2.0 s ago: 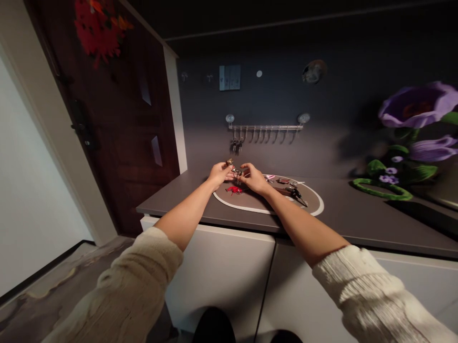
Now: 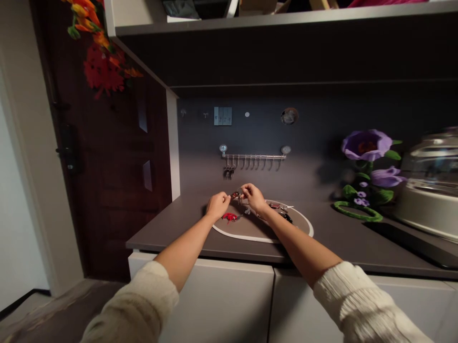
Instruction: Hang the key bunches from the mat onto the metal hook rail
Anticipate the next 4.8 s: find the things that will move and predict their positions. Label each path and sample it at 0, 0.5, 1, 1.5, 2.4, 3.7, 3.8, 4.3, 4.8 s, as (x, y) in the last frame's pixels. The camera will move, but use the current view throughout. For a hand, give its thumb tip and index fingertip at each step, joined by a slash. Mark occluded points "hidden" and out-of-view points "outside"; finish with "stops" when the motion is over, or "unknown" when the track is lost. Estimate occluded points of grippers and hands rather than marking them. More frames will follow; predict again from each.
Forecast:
key bunch with long brown fob: (236, 196) (238, 181) (236, 173) (236, 174) (235, 176) stops
small silver key bunch: (248, 212) (248, 212) (248, 212) (248, 212) (248, 212) (245, 211) (245, 211) (244, 205) (245, 201)
left hand: (229, 196)/(228, 203) (230, 198)/(229, 204) (230, 198)/(229, 204) (229, 198)/(229, 203) (231, 199)/(230, 204) (238, 200)/(239, 203) (239, 200)/(239, 203) (240, 203)/(241, 204) (242, 201)/(243, 202)
right hand: (243, 188)/(241, 189) (244, 169)/(243, 170) (243, 162)/(241, 162) (243, 164)/(241, 163) (243, 170)/(241, 167) (248, 212)/(247, 213) (248, 211)/(247, 212) (249, 204)/(247, 205) (248, 200)/(247, 200)

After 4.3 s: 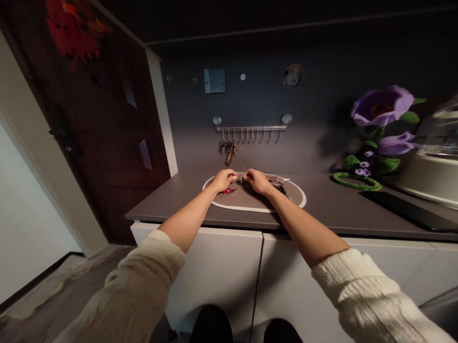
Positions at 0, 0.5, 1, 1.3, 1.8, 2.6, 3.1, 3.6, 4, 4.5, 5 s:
small silver key bunch: (240, 179) (240, 175) (241, 175) (241, 173) (246, 154) (242, 145) (242, 147) (241, 149) (237, 147) stops
left hand: (236, 177)/(238, 178) (238, 174)/(239, 176) (239, 172)/(239, 173) (240, 172)/(240, 173) (236, 170)/(237, 174) (236, 172)/(236, 175) (235, 171)/(235, 174) (233, 171)/(234, 175) (229, 172)/(231, 175) stops
right hand: (246, 177)/(243, 179) (244, 174)/(243, 174) (242, 172)/(244, 174) (242, 171)/(244, 172) (246, 149)/(248, 151) (245, 137)/(244, 137) (243, 142)/(244, 141) (243, 145)/(244, 145) (242, 156)/(244, 155) (230, 186)/(230, 185) (228, 190)/(228, 189)

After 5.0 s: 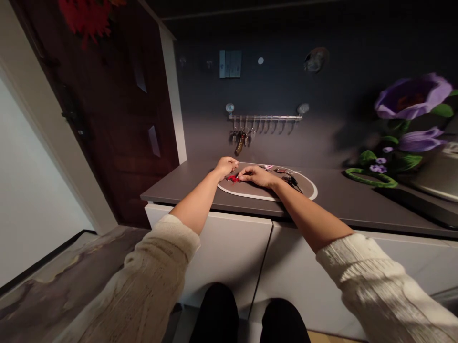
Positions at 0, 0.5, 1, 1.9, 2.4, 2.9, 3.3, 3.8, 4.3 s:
key bunch with red charm: (234, 178) (242, 170) (247, 165) (247, 164) (245, 159) (245, 158) (249, 160) (256, 152) (264, 142)
left hand: (237, 163)/(240, 164) (240, 164)/(241, 166) (248, 170)/(247, 167) (246, 159)/(244, 160) (245, 155)/(245, 155) (245, 154)/(245, 153) (250, 157)/(248, 158) stops
right hand: (239, 179)/(239, 178) (244, 162)/(248, 165) (250, 157)/(253, 160) (250, 159)/(252, 160) (247, 160)/(248, 164) (249, 157)/(248, 159) (254, 151)/(254, 152) (259, 144)/(259, 142) (261, 131)/(264, 131)

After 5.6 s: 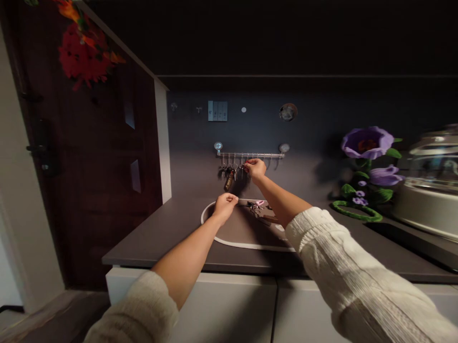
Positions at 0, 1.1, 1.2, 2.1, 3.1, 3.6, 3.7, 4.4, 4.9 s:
left hand: (238, 199)/(237, 200) (238, 200)/(236, 201) (238, 201)/(236, 201) (257, 198)/(257, 199) (258, 205)/(259, 206) (258, 204)/(260, 206) (259, 204)/(260, 206) (269, 204)/(270, 204) (267, 200)/(267, 202)
right hand: (245, 164)/(247, 162) (247, 172)/(249, 171) unknown

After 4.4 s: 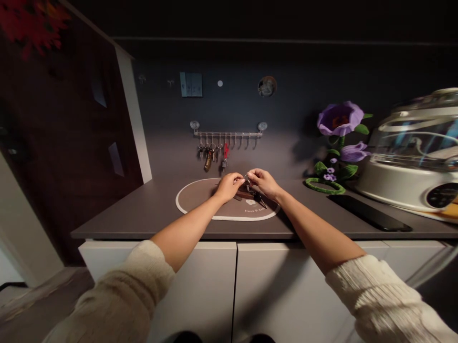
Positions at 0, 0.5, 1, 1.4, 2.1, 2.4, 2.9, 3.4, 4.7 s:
silver keys on a ring: (247, 181) (243, 180) (242, 180) (241, 168) (235, 153) (235, 152) (232, 150) (232, 151) (231, 153)
left hand: (243, 180)/(245, 180) (242, 177)/(242, 179) (240, 177)/(241, 178) (230, 173)/(232, 176) (218, 176)/(221, 179) stops
right hand: (247, 173)/(249, 177) (244, 177)/(245, 179) (244, 176)/(246, 178) (242, 163)/(245, 166) (237, 148)/(238, 148) (237, 145)/(236, 146) (235, 141)/(234, 143) (234, 143)/(233, 144) (233, 149)/(232, 148)

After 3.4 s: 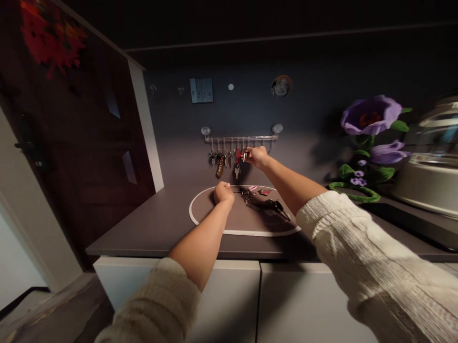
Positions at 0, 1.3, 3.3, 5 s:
right hand: (247, 148)/(246, 149) (245, 154)/(245, 154) (248, 164)/(248, 161) (247, 184)/(247, 182)

